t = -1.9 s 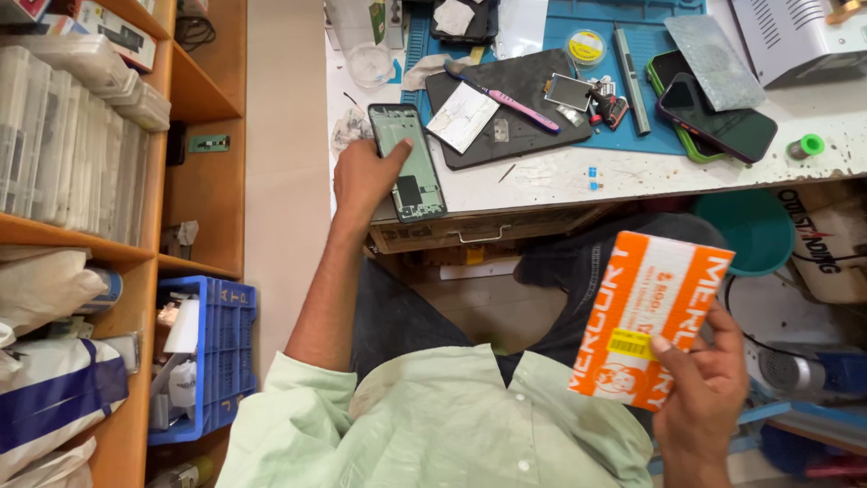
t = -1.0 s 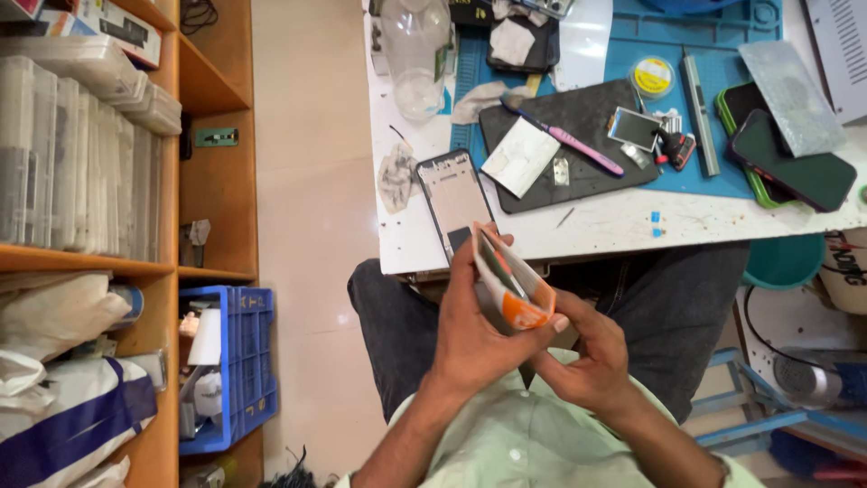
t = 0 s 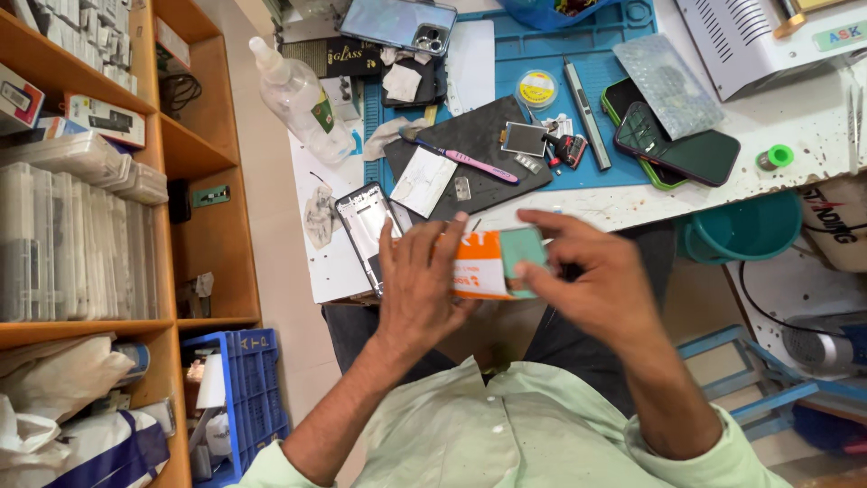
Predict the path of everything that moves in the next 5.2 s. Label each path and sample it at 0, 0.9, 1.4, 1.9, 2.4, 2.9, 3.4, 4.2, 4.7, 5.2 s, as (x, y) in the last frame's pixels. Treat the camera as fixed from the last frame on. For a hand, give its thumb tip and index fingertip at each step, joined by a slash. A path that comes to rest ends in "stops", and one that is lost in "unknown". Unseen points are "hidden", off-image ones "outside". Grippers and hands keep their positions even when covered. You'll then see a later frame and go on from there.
orange and white Mercury package: (471, 263) (510, 113) (446, 138) stops
green-backed phone screen with flex cable: (522, 258) (669, 234) (552, 228) (518, 194) (497, 187) (513, 199) (568, 233) (622, 222) (643, 224) (629, 229)
left hand: (478, 295)/(459, 215) (572, 156)/(542, 49) (539, 280)/(547, 273) (522, 294)/(523, 245) (506, 296)/(510, 231) (512, 321)/(517, 252) (519, 348)/(555, 269) (558, 360)/(564, 325) (561, 355)/(548, 336) (552, 340)/(543, 322)
right hand: (528, 269)/(553, 275) (765, 220)/(747, 202) (617, 202)/(622, 152) (524, 241)/(547, 196) (503, 360)/(531, 307) (562, 283)/(565, 203) (557, 300)/(535, 196) (598, 292)/(599, 189) (618, 292)/(614, 189) (603, 293)/(600, 195)

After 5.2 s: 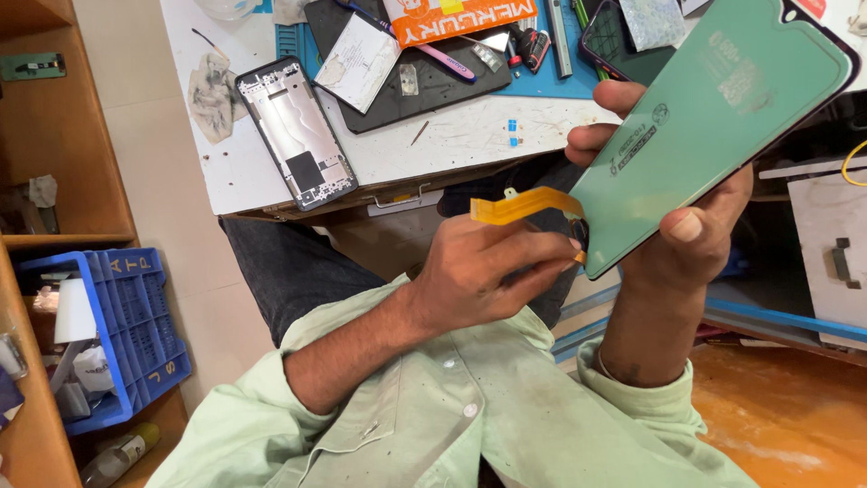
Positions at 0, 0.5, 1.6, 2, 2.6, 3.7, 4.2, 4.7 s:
bare phone chassis: (297, 133) (297, 133) (289, 135) (259, 122) (383, 290) (366, 193) (391, 191) (417, 192)
green-backed phone screen with flex cable: (707, 136) (634, 129) (628, 135) (615, 134) (621, 156) (519, 204) (497, 188) (476, 188)
left hand: (566, 265)/(566, 245) (511, 232)/(512, 208) (271, 157)/(174, 118) (189, 155)/(142, 126) (343, 212)/(365, 193) (216, 152)/(302, 93) (268, 165)/(324, 103) (317, 169)/(350, 103)
right hand: (677, 212)/(656, 92) (610, 202)/(655, 93) (614, 184)/(651, 86) (600, 187)/(634, 84) (608, 216)/(621, 121) (510, 265)/(541, 147) (496, 251)/(525, 123) (482, 250)/(504, 106)

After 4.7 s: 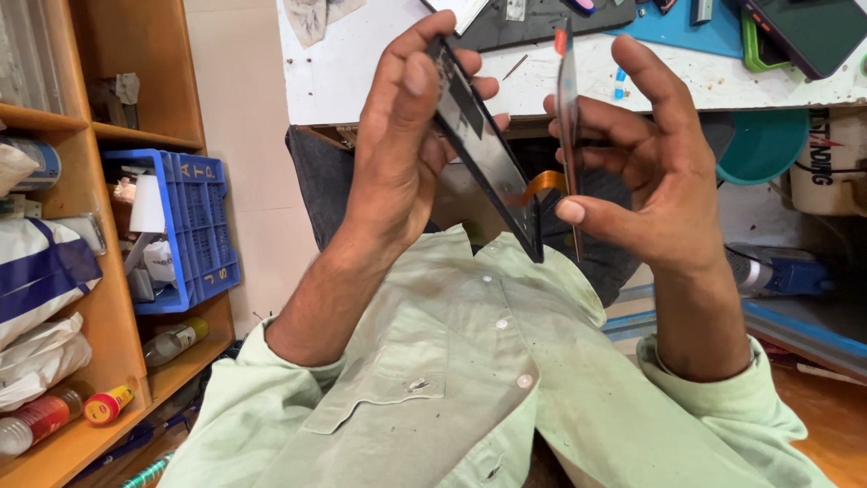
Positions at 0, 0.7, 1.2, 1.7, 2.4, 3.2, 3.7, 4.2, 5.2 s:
bare phone chassis: (484, 146) (544, 137) (550, 154) (556, 147) (531, 119) (553, 143) stops
green-backed phone screen with flex cable: (569, 138) (576, 134) (598, 134) (599, 137) (563, 117) (573, 135) (574, 135) (592, 135) (575, 133)
left hand: (409, 80)/(447, 20) (550, 86)/(531, 31) (568, 114)/(569, 36) (555, 92)/(568, 40) (500, 60)/(531, 22) (518, 69)/(538, 57) (519, 78)/(538, 36) (498, 68)/(522, 30) (513, 75)/(535, 43)
right hand: (561, 210)/(625, 44) (580, 184)/(619, 55) (589, 175)/(598, 60) (605, 173)/(614, 67) (567, 195)/(660, 38) (577, 184)/(654, 38) (579, 181)/(657, 36) (591, 182)/(674, 42) (577, 189)/(660, 39)

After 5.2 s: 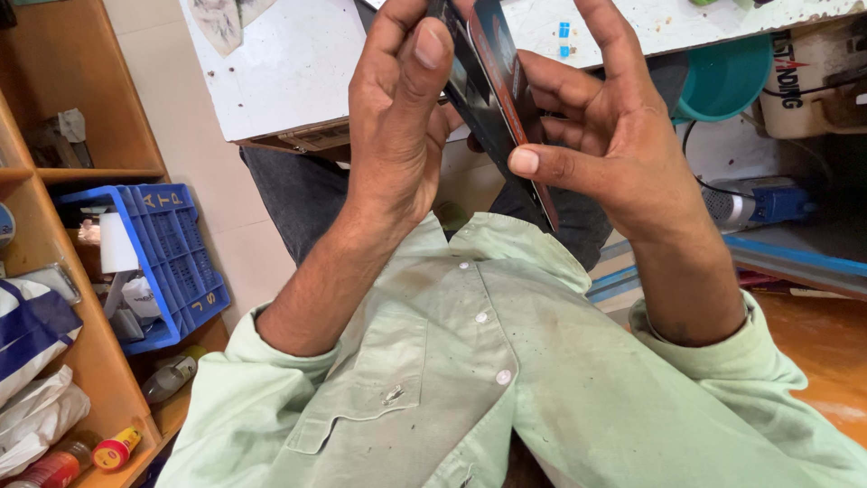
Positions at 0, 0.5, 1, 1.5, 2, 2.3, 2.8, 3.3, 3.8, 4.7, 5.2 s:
bare phone chassis: (481, 111) (475, 119) (477, 122) (498, 124) (530, 123) (538, 112) (615, 66) (606, 68) (591, 69) stops
green-backed phone screen with flex cable: (509, 102) (502, 101) (500, 111) (518, 122) (553, 112) (560, 102) (672, 31) (668, 17) (644, 31) (654, 20) (651, 22)
left hand: (419, 51)/(451, 9) (420, 58)/(449, 9) (419, 58)/(456, 28) (450, 55)/(476, 12) (519, 27)/(544, 10) (535, 36)/(547, 9) (572, 80)/(523, 22) (592, 182)/(588, 164) (579, 171)/(576, 168) (582, 179)/(581, 160) (606, 188)/(583, 164)
right hand: (520, 163)/outside (512, 175)/outside (509, 178)/outside (524, 168)/(562, 6) (553, 139)/(539, 48) (566, 122)/(549, 41) (679, 63)/(601, 41) (680, 51)/(592, 29) (645, 62)/(565, 49) (661, 47)/(577, 25) (654, 48)/(578, 24)

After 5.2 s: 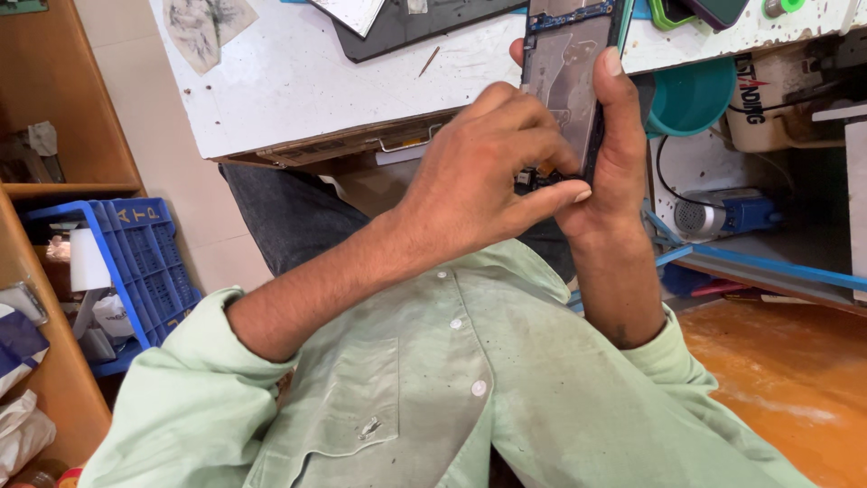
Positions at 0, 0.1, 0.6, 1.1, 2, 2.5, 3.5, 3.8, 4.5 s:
bare phone chassis: (566, 79) (567, 79) (563, 82) (557, 84) (556, 82) (564, 80) (559, 85) (564, 87) (537, 80)
green-backed phone screen with flex cable: (620, 38) (623, 38) (618, 39) (608, 44) (612, 40) (626, 36) (617, 45) (623, 49) (585, 47)
left hand: (580, 196)/(559, 173) (578, 191)/(563, 174) (572, 195)/(565, 160) (562, 187)/(551, 171) (543, 166)/(535, 152) (561, 191)/(567, 170) (563, 184)/(570, 161) (525, 172)/(535, 149) (511, 108)/(455, 46)
right hand: (623, 64)/(552, 37) (621, 65)/(554, 40) (614, 67)/(549, 46) (608, 69)/(542, 50) (618, 61)/(542, 40) (630, 62)/(553, 39) (627, 71)/(546, 46) (622, 70)/(544, 50) (581, 77)/(513, 43)

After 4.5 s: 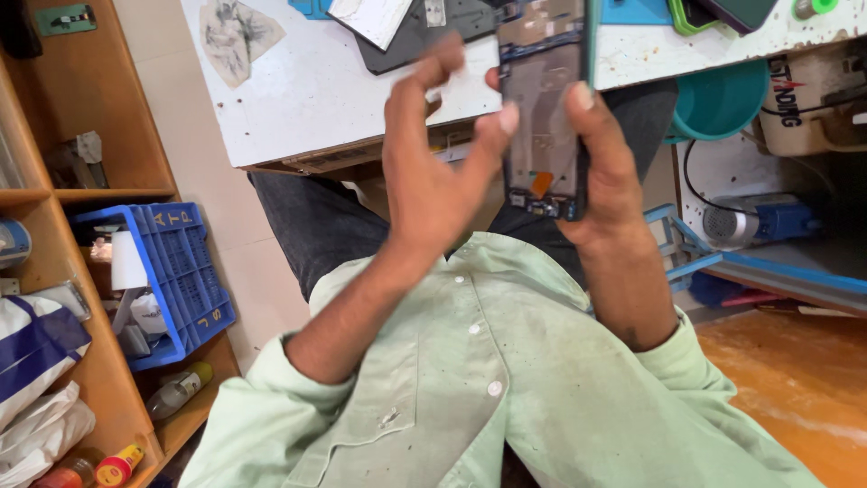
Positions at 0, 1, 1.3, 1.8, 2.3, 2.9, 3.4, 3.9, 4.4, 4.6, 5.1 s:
bare phone chassis: (545, 98) (568, 91) (554, 94) (544, 105) (535, 120) (489, 119) (462, 98) (476, 116) (480, 118) (484, 107) (503, 105)
green-backed phone screen with flex cable: (591, 65) (614, 68) (597, 87) (586, 96) (572, 110) (511, 110) (502, 93) (496, 107) (505, 109) (505, 93) (533, 97)
left hand: (519, 125)/(465, 68) (540, 184)/(537, 168) (531, 190)/(528, 176) (496, 222)/(489, 214) (480, 209)/(477, 201) (501, 134)/(503, 85) (477, 124)/(465, 31) (494, 166)/(470, 28) (496, 163)/(473, 34) (493, 133)/(478, 29) (503, 121)/(474, 25)
right hand: (586, 95)/(522, 62) (606, 95)/(565, 44) (581, 98)/(549, 53) (557, 131)/(546, 56) (551, 155)/(534, 68) (498, 187)/(496, 57) (500, 194)/(508, 17) (500, 203)/(494, 80) (512, 185)/(504, 81) (524, 152)/(512, 63) (542, 127)/(518, 33)

